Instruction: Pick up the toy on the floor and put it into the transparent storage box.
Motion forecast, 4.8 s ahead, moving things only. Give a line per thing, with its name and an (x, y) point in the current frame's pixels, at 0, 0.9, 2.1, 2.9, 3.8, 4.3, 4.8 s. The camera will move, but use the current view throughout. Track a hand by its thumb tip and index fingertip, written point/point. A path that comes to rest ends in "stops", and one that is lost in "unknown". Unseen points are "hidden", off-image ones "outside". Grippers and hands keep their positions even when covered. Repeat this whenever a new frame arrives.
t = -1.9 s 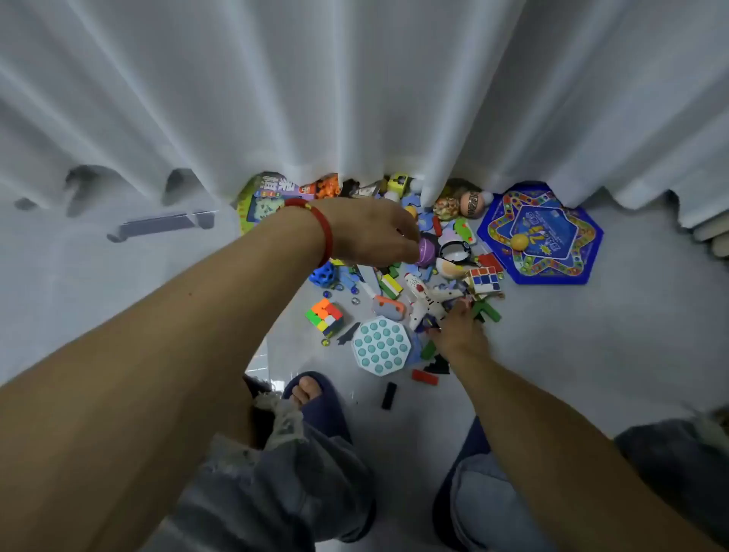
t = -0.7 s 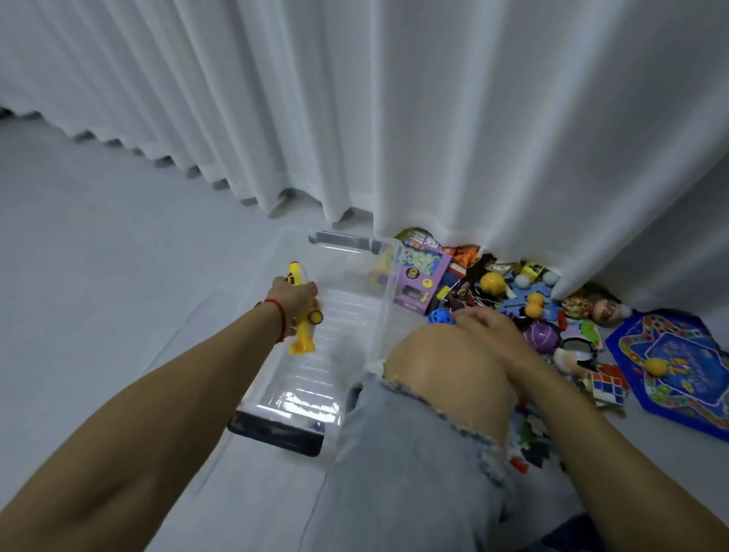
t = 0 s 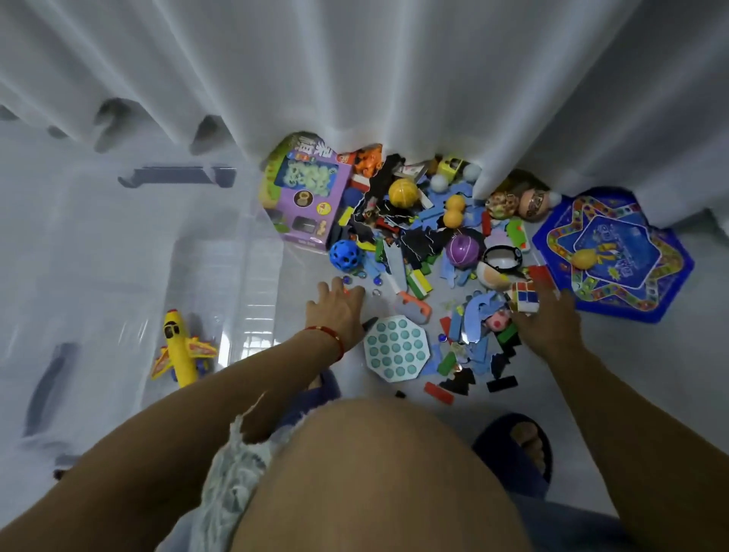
bright stickerless puzzle cube: hidden (157, 314) (244, 362) stops
white-edged puzzle cube: (526, 297) (216, 244) (179, 246) stops
mint octagonal pop-it toy: (396, 348) hidden (401, 343) (208, 300) stops
blue perforated ball: (344, 255) (344, 255) (344, 255) (344, 255) (356, 249) (203, 274) (203, 274)
purple ball: (462, 250) (462, 250) (462, 250) (462, 250) (435, 245) (234, 330) (234, 330)
left hand: (368, 326)/(358, 291) (142, 314)/(127, 314) (381, 334)/(370, 325) (221, 243)/(218, 207) (365, 257)/(356, 229) (101, 287)/(77, 273) (360, 273)/(367, 269)
right hand: (510, 313)/(536, 280) (199, 260)/(203, 244) (421, 332)/(419, 330) (408, 287)/(401, 291) (418, 248)/(433, 228) (222, 223)/(218, 212) (523, 257)/(524, 242)

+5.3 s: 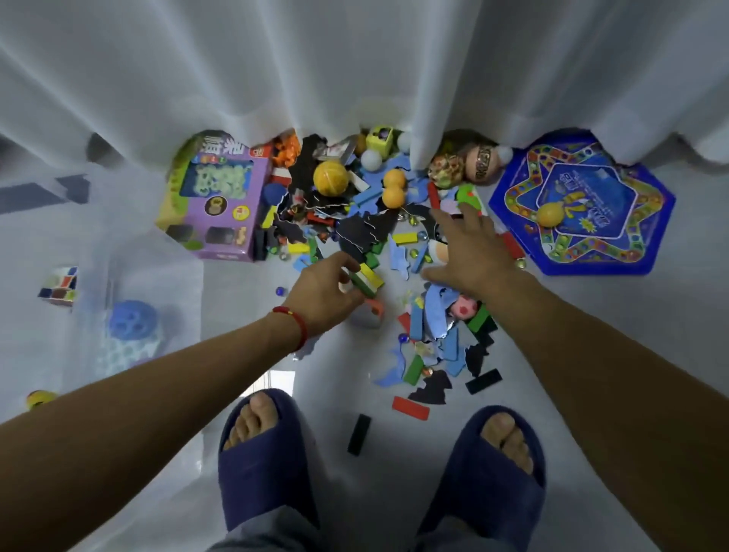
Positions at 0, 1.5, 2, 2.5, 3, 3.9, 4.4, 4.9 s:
black and white capsule ball: (440, 252) hidden (51, 327) stops
black block: (359, 434) (359, 434) (362, 422) (382, 377) (385, 379) hidden hidden (194, 435)
red block: (410, 407) (410, 407) (410, 407) (409, 407) (432, 388) (446, 398) (487, 381) (382, 405)
green block: (415, 370) (415, 370) (415, 370) (415, 370) (415, 370) (415, 368) (403, 368) (223, 395)
left hand: (360, 291)/(357, 269) outside (376, 442)/(355, 401) (384, 386)/(383, 360) (383, 381)/(377, 367) (432, 382)/(416, 347) (404, 376)/(391, 361) (210, 404)/(217, 383)
right hand: (428, 274)/(437, 211) (208, 258)/(246, 262) (433, 412)/(433, 376) (402, 414)/(422, 373) (435, 387)/(443, 371) (437, 394)/(439, 386) (486, 385)/(486, 379) (334, 378)/(334, 375)

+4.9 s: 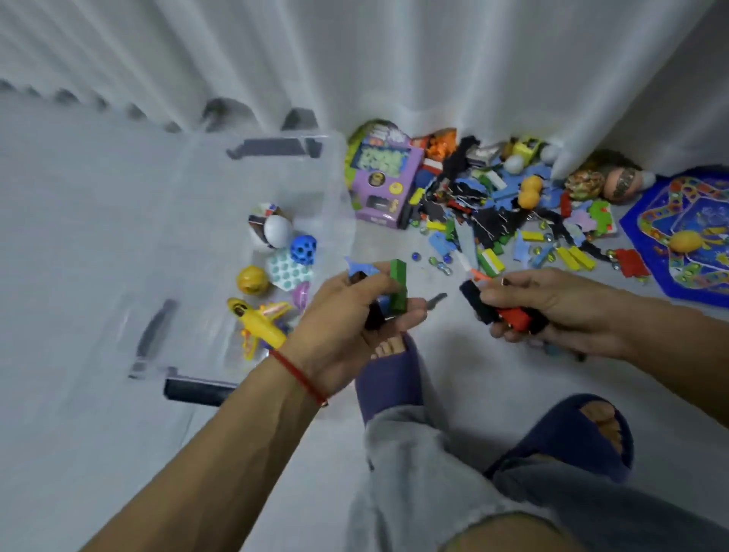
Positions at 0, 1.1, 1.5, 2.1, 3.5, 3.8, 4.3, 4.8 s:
gray and orange toy: (463, 270) (463, 270) (469, 274) hidden (485, 287) (359, 244) (251, 277) (251, 277)
bunch of pink mini soccer ball and blue puzzle pieces: (544, 279) (544, 279) (544, 279) (535, 273) (604, 317) (463, 225) hidden hidden
left hand: (396, 286)/(399, 274) (458, 303)/(457, 289) (467, 278)/(476, 256) (527, 279)/(510, 263) (488, 287)/(492, 273) (392, 255)/(376, 245) (143, 221)/(124, 194) (394, 303)/(390, 282)
right hand: (480, 290)/(472, 293) (631, 326)/(640, 314) (637, 317)/(633, 305) (519, 286)/(550, 249) (603, 303)/(588, 282) (438, 207)/(428, 199) (288, 200)/(295, 200) (443, 310)/(429, 284)

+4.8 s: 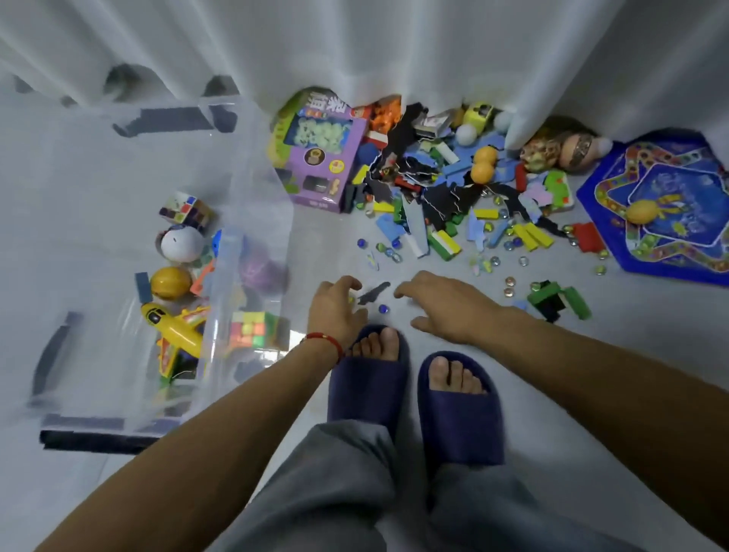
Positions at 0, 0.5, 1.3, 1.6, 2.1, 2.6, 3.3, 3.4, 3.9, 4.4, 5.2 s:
slim dark puzzle piece: (374, 293) (382, 297) (457, 289) (456, 301) (460, 299) (455, 300) (438, 310) (395, 306) hidden hidden hidden
green block: (576, 303) (576, 303) (576, 303) (575, 302) (621, 306) (605, 310) (576, 317) (531, 294) (58, 235) hidden hidden
black block: hidden (557, 296) (557, 296) (557, 296) (557, 296) (563, 285) (570, 293) (507, 273) (111, 239) hidden hidden
left hand: (362, 309)/(358, 287) (373, 296)/(372, 295) (469, 270)/(467, 290) (470, 272)/(468, 296) (473, 269)/(486, 292) (467, 271)/(481, 293) (431, 275)/(458, 296) (381, 269)/(413, 289) outside/(38, 260) (428, 311)/(434, 299) (490, 329)/(485, 315)
right hand: (414, 317)/(399, 289) (413, 295)/(411, 294) (620, 275)/(607, 279) (581, 289)/(593, 294) (645, 295)/(614, 290) (547, 283)/(563, 309) (586, 285)/(551, 282) (520, 260)/(485, 260) (109, 130)/(163, 212) (545, 330)/(549, 320) (538, 356)/(542, 329)

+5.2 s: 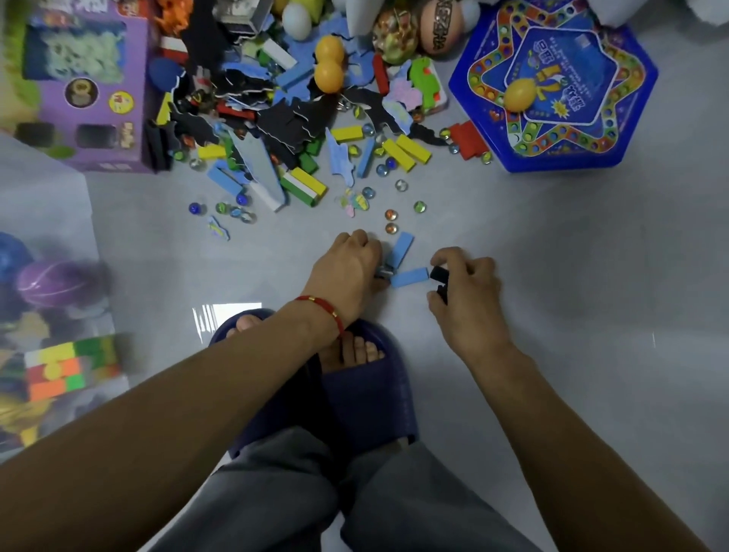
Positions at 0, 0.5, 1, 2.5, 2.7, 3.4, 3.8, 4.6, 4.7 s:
light blue blocks: (403, 262) (405, 253) (364, 244) hidden hidden hidden hidden hidden hidden
small black puzzle piece: (441, 282) (449, 269) (403, 280) hidden hidden hidden hidden hidden hidden
yellow ping-pong ball: (519, 94) (519, 94) (519, 94) (519, 94) (519, 94) (448, 48) hidden hidden hidden
multicolored patterned ball: (395, 34) (395, 34) (395, 34) (395, 34) (395, 34) (403, 24) (405, 34) outside hidden
peach mini basketball with lettering: (441, 25) (441, 25) (441, 25) (441, 25) (441, 25) (440, 25) (436, 42) outside outside
left hand: (380, 276)/(372, 261) (404, 256)/(386, 227) (363, 250)/(349, 259) (254, 216)/(250, 186) (328, 182)/(317, 159) (382, 67)/(397, 29) (413, 20)/outside unknown
right hand: (435, 292)/(434, 262) (446, 278)/(445, 263) (410, 290)/(402, 279) (563, 125)/(560, 142) (522, 163)/(549, 124) (435, 73)/outside (424, 39)/outside unknown

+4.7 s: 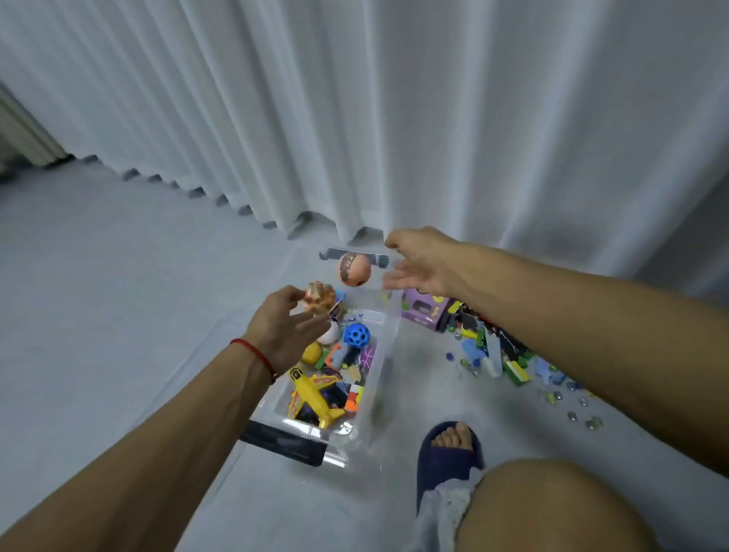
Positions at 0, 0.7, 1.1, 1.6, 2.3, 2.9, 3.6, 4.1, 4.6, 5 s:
multicolored patterned ball: (320, 297) hidden hidden hidden hidden (326, 385) stops
peach mini basketball with lettering: (354, 269) (371, 300) (379, 314) stops
yellow, white and green blocks: (516, 372) (516, 372) (516, 372) (518, 378) (511, 376) (401, 345) (310, 347) stops
handful of glass marbles: (587, 421) (587, 421) (587, 421) (578, 407) (592, 410) (492, 348) hidden hidden hidden hidden
left hand: (309, 297)/(309, 303) (473, 341)/(485, 335) (507, 393)/(517, 374) (519, 375)/(527, 365) (536, 372)/(532, 366) (421, 326)/(427, 327) (336, 319)/(369, 319) (517, 394)/(520, 388) (468, 377)/(453, 347) (466, 369)/(461, 360)
right hand: (381, 246)/(387, 252) (598, 367)/(594, 374) (565, 430)/(597, 411) (572, 409)/(582, 405) (590, 400)/(583, 393) (479, 339)/(470, 343) (453, 254)/(422, 292) (575, 406)/(578, 396) (542, 402)/(551, 392) (542, 402)/(543, 385)

